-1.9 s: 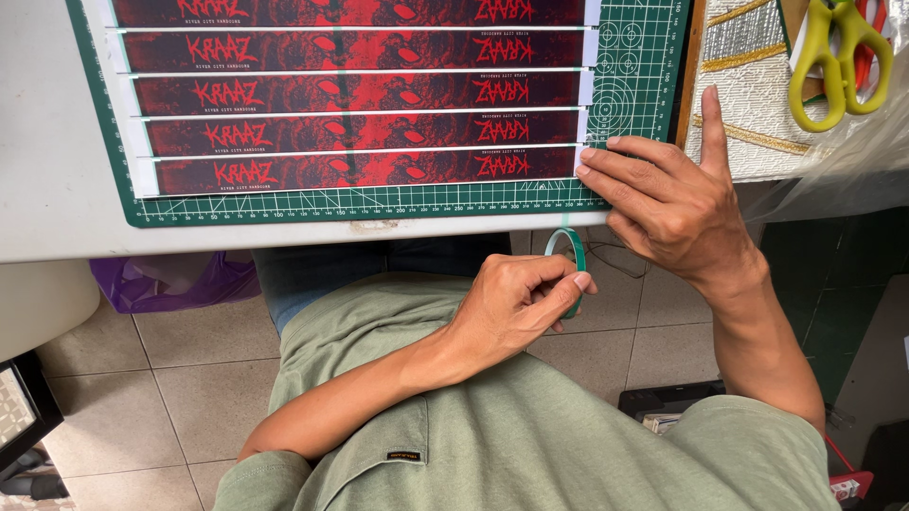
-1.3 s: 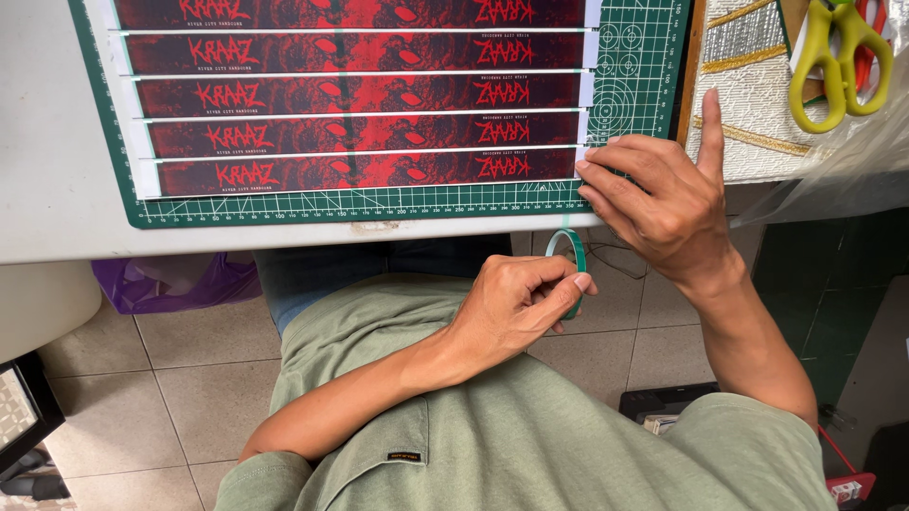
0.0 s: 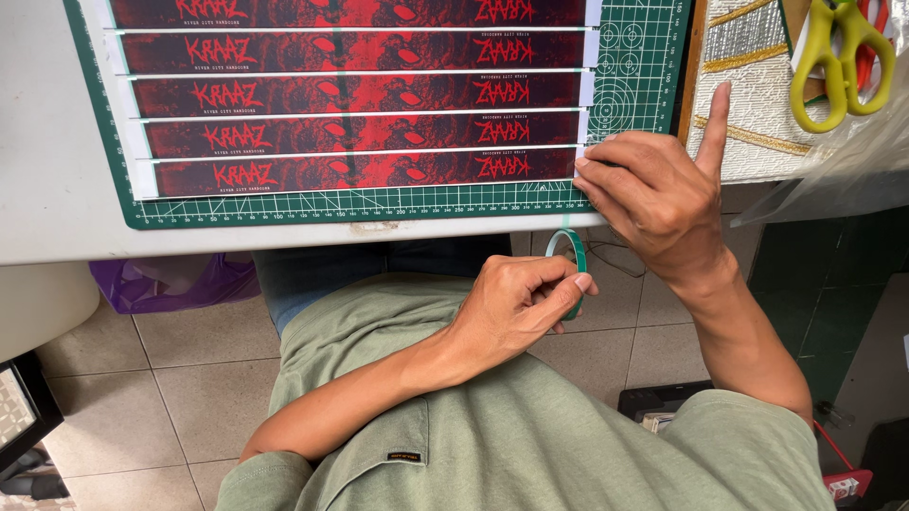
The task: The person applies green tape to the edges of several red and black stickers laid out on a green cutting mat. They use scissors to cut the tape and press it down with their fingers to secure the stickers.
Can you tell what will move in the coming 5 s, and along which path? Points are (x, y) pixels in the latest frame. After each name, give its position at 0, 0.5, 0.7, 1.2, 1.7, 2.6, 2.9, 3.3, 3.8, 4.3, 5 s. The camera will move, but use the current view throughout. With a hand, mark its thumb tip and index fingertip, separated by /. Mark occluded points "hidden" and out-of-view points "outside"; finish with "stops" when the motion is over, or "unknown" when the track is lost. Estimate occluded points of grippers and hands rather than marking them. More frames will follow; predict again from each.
bright green-handled scissors: hidden hidden hidden hidden hidden hidden (857, 12) (841, 3) (831, 68) (668, 216) (649, 215)
right hand: (581, 182)/(582, 178) (573, 183)/(566, 160) (575, 183)/(565, 159) (601, 196)/(571, 163) (593, 211)/(566, 188) (608, 211)/(579, 182) (782, 104)/(790, 76) outside (833, 82)/(845, 63) (667, 250)/(685, 190) (643, 233)/(649, 188)

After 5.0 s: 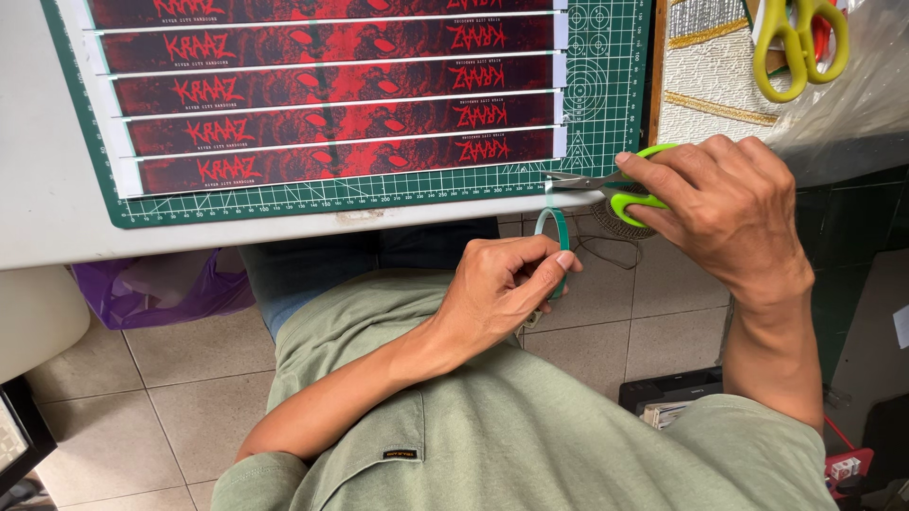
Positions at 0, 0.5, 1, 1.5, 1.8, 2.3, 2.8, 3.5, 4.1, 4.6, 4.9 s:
green tape roll: (552, 248) (552, 247) (537, 305) (8, 194) outside outside outside outside hidden hidden hidden
bright green-handled scissors: (625, 185) (623, 186) (669, 178) (723, 22) outside (724, 10) stops
left hand: (568, 256)/(576, 267) (568, 256)/(576, 265) (535, 352)/(534, 347) (63, 251)/(39, 242) (20, 221)/outside (352, 163)/(344, 134) (527, 182)/(531, 110) (522, 170)/(531, 132) (520, 173)/(534, 133) (519, 174)/(533, 136) (511, 172)/(537, 136)
right hand: (622, 206)/(625, 160) (626, 202)/(622, 169) (680, 194)/(703, 151) (667, 71)/(700, 34) (719, 21)/outside (656, 78)/(657, 60) (562, 163)/(571, 136) (550, 167)/(552, 143) stops

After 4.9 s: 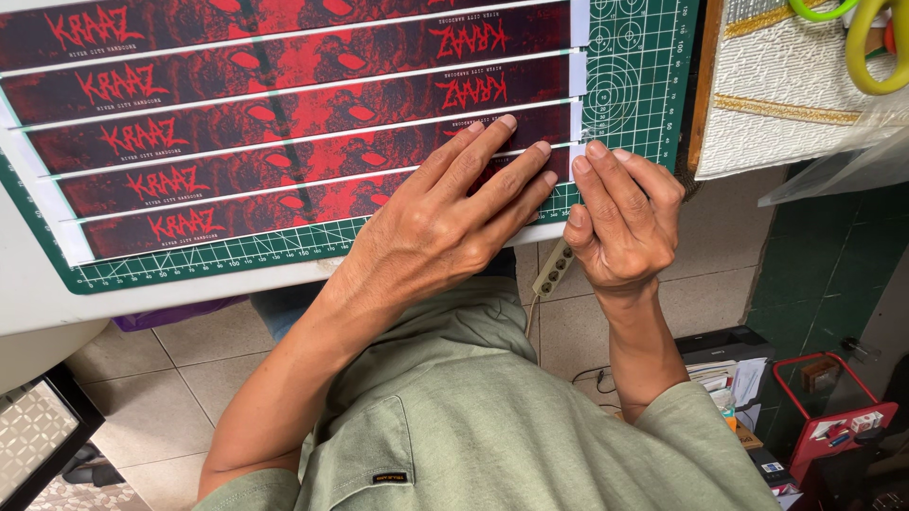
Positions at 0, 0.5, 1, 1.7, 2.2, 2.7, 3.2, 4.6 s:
right hand: (566, 200)/(573, 163) (570, 202)/(585, 184) (562, 222)/(558, 209) (563, 217)/(579, 209) (556, 217)/(575, 211) (574, 201)/(584, 197) (558, 213)/(590, 182) (566, 210)/(582, 193)

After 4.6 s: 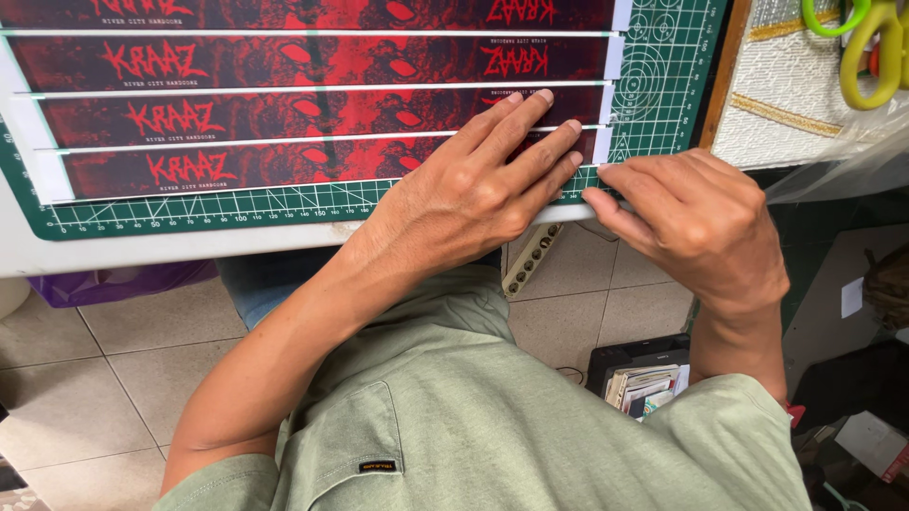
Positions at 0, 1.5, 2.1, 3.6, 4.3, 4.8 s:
left hand: (536, 188)/(574, 144) (535, 186)/(575, 145) (553, 198)/(575, 147) (543, 194)/(573, 148) stops
right hand: (592, 189)/(612, 172) (589, 170)/(595, 162) (595, 165)/(599, 160) (583, 185)/(608, 154) (580, 180)/(602, 152) (588, 197)/(609, 168)

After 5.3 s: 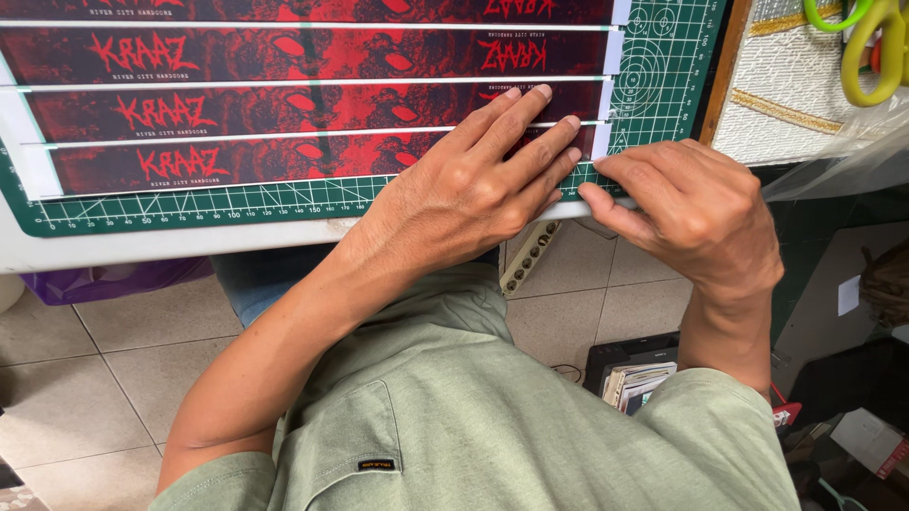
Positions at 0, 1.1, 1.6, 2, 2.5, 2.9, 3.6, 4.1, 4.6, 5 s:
right hand: (586, 183)/(607, 163) (589, 170)/(609, 159) (594, 170)/(604, 161) (590, 176)/(603, 163) (598, 162)/(607, 159) (603, 157)/(609, 152) (620, 120)/(628, 121) (617, 88)/(627, 92) (617, 81)/(625, 86) (615, 79)/(625, 82)

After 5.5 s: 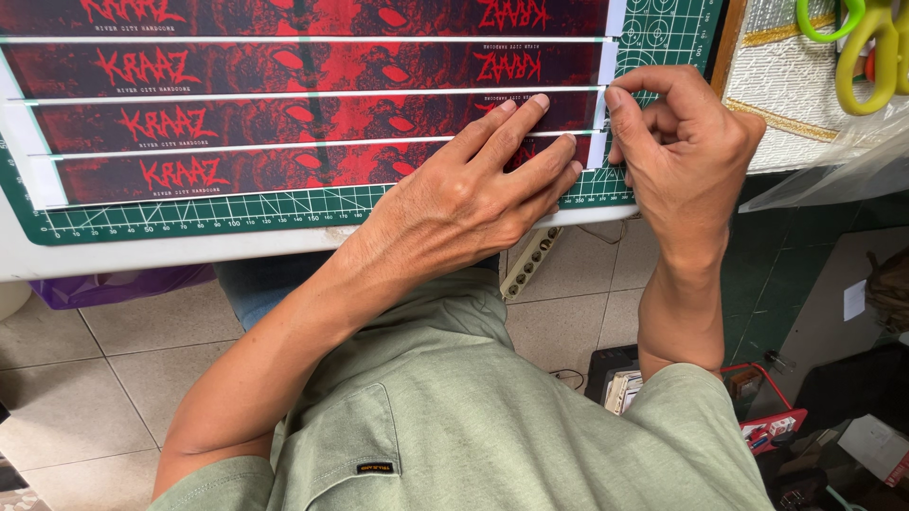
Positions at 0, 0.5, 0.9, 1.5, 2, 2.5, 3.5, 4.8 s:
right hand: (611, 87)/(619, 91) (615, 89)/(620, 89) (614, 87)/(618, 91) (615, 87)/(618, 88) (609, 95)/(620, 95) (612, 129)/(620, 110) (597, 210)/(606, 139) (622, 168)/(601, 136)

